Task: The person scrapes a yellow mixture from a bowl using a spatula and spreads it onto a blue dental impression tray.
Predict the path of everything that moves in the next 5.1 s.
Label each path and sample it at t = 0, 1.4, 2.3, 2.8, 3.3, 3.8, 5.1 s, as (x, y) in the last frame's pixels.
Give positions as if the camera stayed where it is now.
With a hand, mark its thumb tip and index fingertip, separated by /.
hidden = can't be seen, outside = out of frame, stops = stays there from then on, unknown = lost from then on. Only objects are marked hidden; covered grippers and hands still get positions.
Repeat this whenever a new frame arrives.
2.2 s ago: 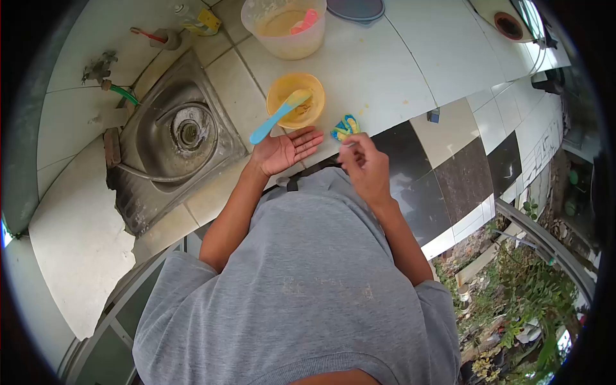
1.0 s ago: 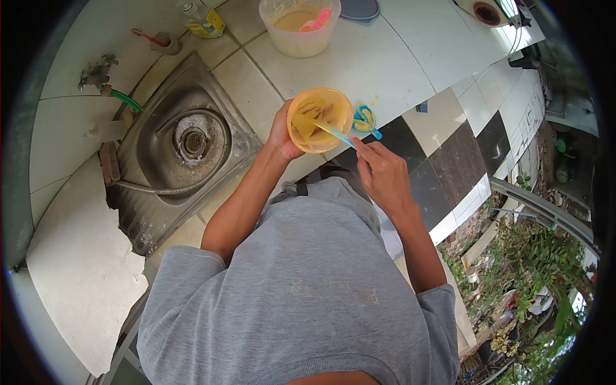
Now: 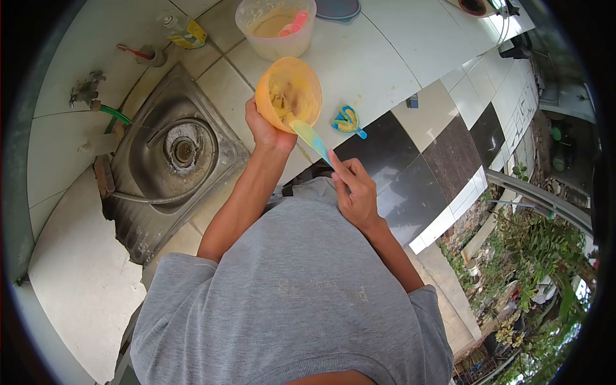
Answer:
orange mixing bowl: (290, 94) hidden (264, 126) (284, 125) (262, 123) (260, 133) (258, 136)
light blue spatula: (314, 141) (368, 136) (367, 135) (307, 148) (282, 151) (274, 160) (270, 163)
right hand: (335, 173)/(329, 152) (368, 153)/(371, 141) (368, 154)/(370, 139) (315, 162)/(310, 148) (365, 129)/(363, 132) (359, 135)/(354, 138) (356, 139)/(351, 140)

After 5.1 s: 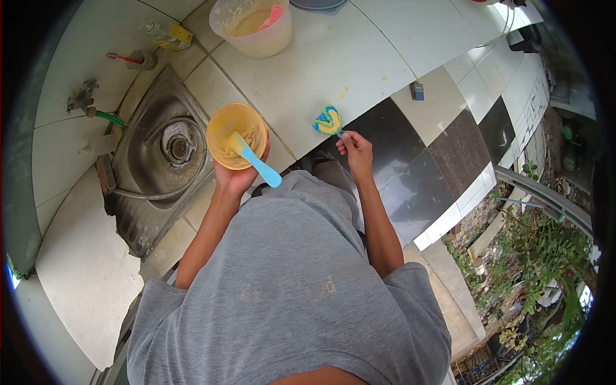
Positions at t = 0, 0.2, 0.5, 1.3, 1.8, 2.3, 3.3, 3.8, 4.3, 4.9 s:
orange mixing bowl: (237, 136) (237, 136) (236, 135) (236, 135) (249, 130) (264, 124) (259, 110) (249, 91) (274, 99) (240, 118)
light blue spatula: (255, 160) (255, 160) (255, 160) (254, 160) (263, 153) (276, 144) (267, 149) (289, 155) (310, 149) (347, 131)
right hand: (344, 134)/(339, 135) (344, 134)/(338, 135) (345, 133)/(340, 134) (344, 132)/(338, 133) (345, 131)/(339, 132) (284, 155)/(294, 148) (293, 164)/(284, 150) (318, 178)/(304, 158) (332, 154)/(322, 148) (361, 146)/(360, 134)

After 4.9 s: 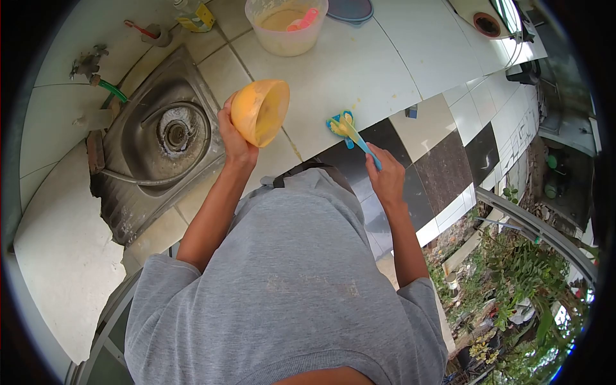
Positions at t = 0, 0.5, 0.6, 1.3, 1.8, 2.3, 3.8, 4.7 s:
orange mixing bowl: (260, 112) (260, 119) (260, 120) (271, 113) (256, 116) (255, 120) (285, 124) (277, 111)
light blue spatula: (359, 141) (349, 135) (349, 135) (282, 144) (266, 147) (265, 151) (306, 129) (303, 151)
left hand: (226, 105)/(244, 90) (227, 113)/(243, 98) (226, 114)/(243, 99) (248, 107)/(284, 96) (238, 112)/(271, 100) (235, 116)/(268, 105) (255, 114)/(282, 101) (246, 108)/(267, 93)
right hand: (370, 155)/(371, 144) (367, 153)/(364, 141) (366, 152)/(364, 141) (367, 144)/(366, 143) (346, 142)/(341, 145) (345, 142)/(339, 142) (334, 159)/(330, 140) (319, 180)/(314, 164)

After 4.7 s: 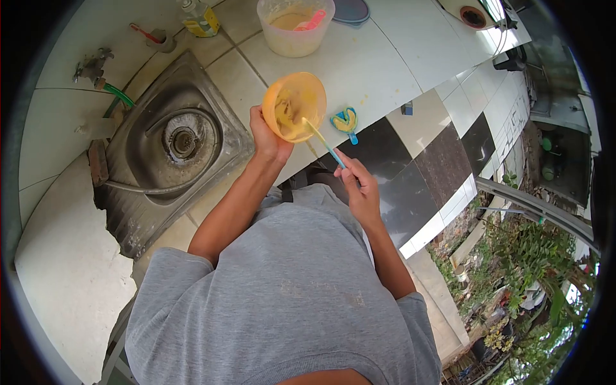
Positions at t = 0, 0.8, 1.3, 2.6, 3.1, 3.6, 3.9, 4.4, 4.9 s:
orange mixing bowl: (295, 107) (297, 111) (261, 114) (257, 128) (252, 127) (261, 119) (269, 112) (258, 116) (262, 118)
light blue spatula: (324, 142) (317, 161) (361, 140) (356, 134) (355, 132) (302, 132) (253, 142) (254, 144) (257, 145)
left hand: (264, 104)/(284, 89) (266, 96)/(285, 81) (232, 106)/(248, 90) (230, 120)/(247, 106) (227, 122)/(239, 111) (238, 124)/(258, 110) (251, 115)/(277, 103) (252, 111)/(277, 107) (235, 152)/(256, 148)
right hand: (343, 169)/(336, 154) (337, 173)/(325, 165) (368, 155)/(372, 147) (363, 153)/(366, 138) (363, 151)/(365, 136) (328, 153)/(329, 137) (286, 159)/(293, 135) (365, 155)/(368, 152) (351, 135)/(354, 136)

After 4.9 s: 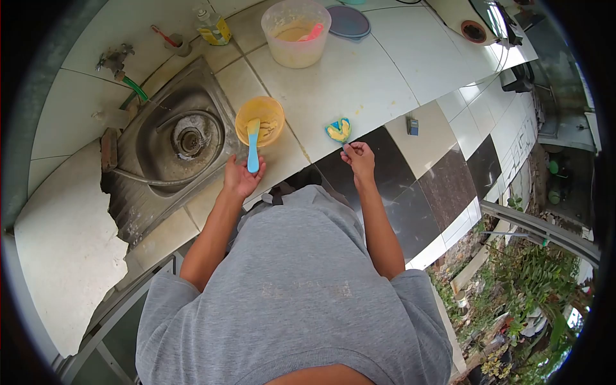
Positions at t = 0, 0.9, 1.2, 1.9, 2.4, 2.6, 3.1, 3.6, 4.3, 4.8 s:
light blue spatula: (253, 145) (253, 145) (253, 145) (253, 145) (253, 145) (253, 145) (253, 145) (253, 145) (271, 150) (254, 124)
left hand: (234, 153)/(255, 151) (216, 179)/(194, 171) (216, 179)/(196, 171) unknown
right hand: (345, 144)/(349, 145) (343, 148)/(337, 153) (343, 151)/(337, 155) (342, 151)/(337, 154) (345, 148)/(339, 152) (346, 148)/(340, 151) (359, 155)/(350, 160) (292, 156)/(297, 157) (279, 163)/(281, 148) (278, 150)/(268, 127)

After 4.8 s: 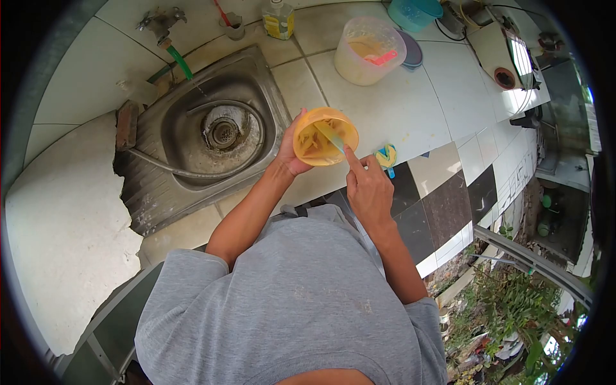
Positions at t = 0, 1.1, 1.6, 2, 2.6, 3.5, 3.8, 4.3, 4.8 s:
orange mixing bowl: (325, 137) (330, 118) (329, 112) (343, 132) (345, 132) (385, 171) (334, 182) (319, 204) (320, 206)
light blue spatula: (334, 139) (343, 150) (347, 162) (380, 182) (384, 177) (399, 204) (408, 174) (400, 169) (398, 169)
left hand: (302, 110)/(333, 114) (304, 109)/(328, 97) (303, 104)/(327, 92) (314, 99)/(340, 101) (309, 111)/(335, 103) (361, 153)/(368, 149) (306, 177)/(315, 166) (292, 206)/(299, 193) (293, 208)/(301, 193)
right hand: (355, 170)/(350, 146) (359, 182)/(358, 160) (368, 185)/(361, 169) (393, 194)/(390, 183) (391, 197)/(389, 187) (410, 209)/(401, 204) (414, 185)/(411, 176) (411, 181)/(409, 171) (410, 181)/(407, 171)

